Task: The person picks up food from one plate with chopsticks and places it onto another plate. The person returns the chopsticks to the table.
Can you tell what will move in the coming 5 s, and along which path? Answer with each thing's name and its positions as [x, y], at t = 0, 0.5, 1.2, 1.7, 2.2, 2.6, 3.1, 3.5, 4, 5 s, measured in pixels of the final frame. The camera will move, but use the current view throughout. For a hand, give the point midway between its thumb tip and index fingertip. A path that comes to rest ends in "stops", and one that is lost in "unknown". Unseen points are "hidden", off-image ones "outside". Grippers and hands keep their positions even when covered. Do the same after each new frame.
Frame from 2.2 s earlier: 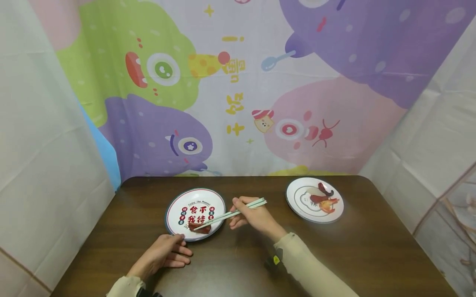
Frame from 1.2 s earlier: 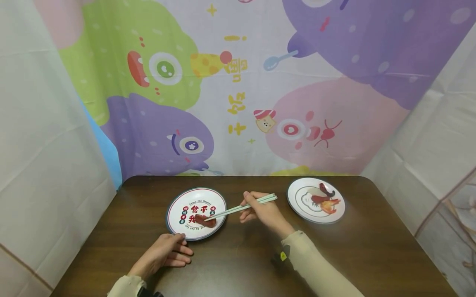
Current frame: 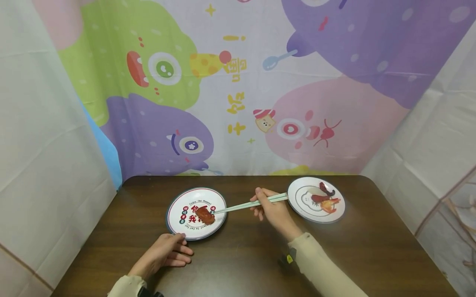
pale green chopsticks: [251, 204] [264, 206] [299, 199] [326, 202] [350, 204] [366, 204] [370, 202] [368, 201] [366, 204] [354, 206]
red crayfish: [320, 199] [320, 199] [320, 199] [320, 199] [320, 199] [320, 199] [320, 199] [320, 199] [320, 199] [308, 201]
right hand: [250, 193] [263, 196] [294, 191] [320, 193] [342, 196] [357, 196] [362, 196] [361, 194] [360, 196] [348, 198]

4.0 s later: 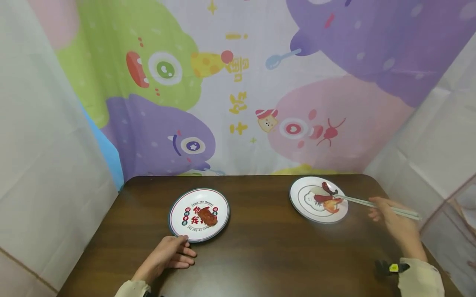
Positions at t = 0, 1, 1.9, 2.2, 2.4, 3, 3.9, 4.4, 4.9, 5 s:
pale green chopsticks: [370, 204] [358, 206] [348, 210] [345, 212] [342, 212] [341, 212] [344, 209] [342, 210] [341, 206] [340, 205]
red crayfish: [322, 199] [311, 202] [308, 201] [306, 201] [305, 201] [304, 200] [301, 200] stops
right hand: [364, 196] [352, 199] [337, 203] [334, 204] [331, 204] [331, 202] [339, 199] [336, 200] [334, 197] [333, 197]

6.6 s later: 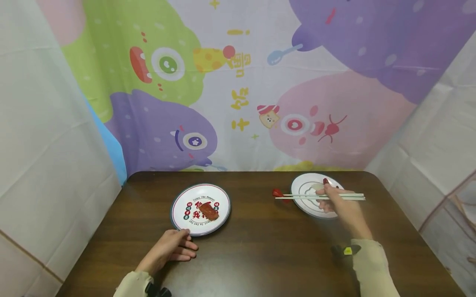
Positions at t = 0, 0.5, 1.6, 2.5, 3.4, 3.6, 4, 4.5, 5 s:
pale green chopsticks: [320, 197] [314, 196] [296, 196] [288, 196] [282, 197] [280, 197] [276, 198] [272, 199] [269, 199]
red crayfish: [280, 195] [275, 195] [258, 198] [251, 199] [245, 200] [244, 199] [240, 202] [237, 203] [233, 203]
right hand: [314, 188] [310, 187] [292, 186] [285, 186] [279, 187] [278, 188] [273, 189] [270, 189] [268, 190]

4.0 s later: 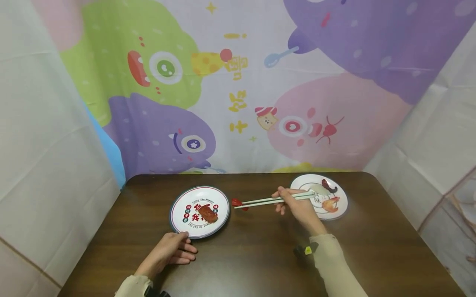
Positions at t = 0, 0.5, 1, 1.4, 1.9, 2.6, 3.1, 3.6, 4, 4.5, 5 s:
pale green chopsticks: [274, 200] [271, 200] [268, 201] [261, 202] [256, 204] [248, 206] [245, 207] [242, 210] [245, 212] [247, 215] [257, 211]
red crayfish: [239, 204] [236, 205] [232, 206] [226, 206] [220, 207] [218, 207] [216, 208] [213, 212] [212, 213] stops
right hand: [272, 191] [269, 191] [266, 191] [259, 192] [252, 196] [244, 199] [240, 202] [237, 205] [238, 207] [240, 210] [252, 205]

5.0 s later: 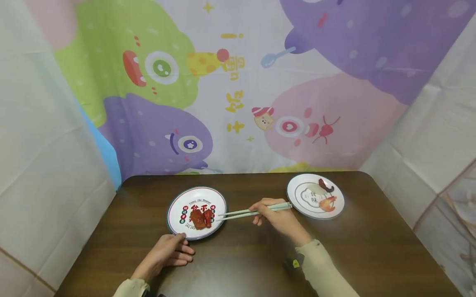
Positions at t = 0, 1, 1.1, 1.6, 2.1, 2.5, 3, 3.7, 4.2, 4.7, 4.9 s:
pale green chopsticks: [254, 211] [309, 200] [312, 201] [336, 201] [348, 201] [349, 200] [348, 199] [345, 197] [344, 197] [342, 195] [339, 194]
right hand: [249, 206] [302, 195] [306, 195] [325, 194] [338, 193] [341, 193] [338, 194] [333, 192] [332, 193] [328, 191] [327, 190]

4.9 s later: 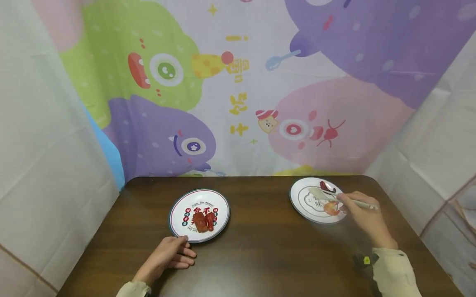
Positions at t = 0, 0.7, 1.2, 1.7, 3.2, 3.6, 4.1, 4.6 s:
pale green chopsticks: [344, 199] [343, 200] [344, 202] [346, 204] [352, 205] [350, 205] [351, 203] [344, 201]
translucent white food piece: [316, 192] [314, 193] [313, 193] [311, 194] [312, 195] [309, 196] [308, 196] [301, 195]
right hand: [332, 195] [333, 192] [335, 194] [340, 194] [346, 197] [344, 197] [345, 195] [338, 193]

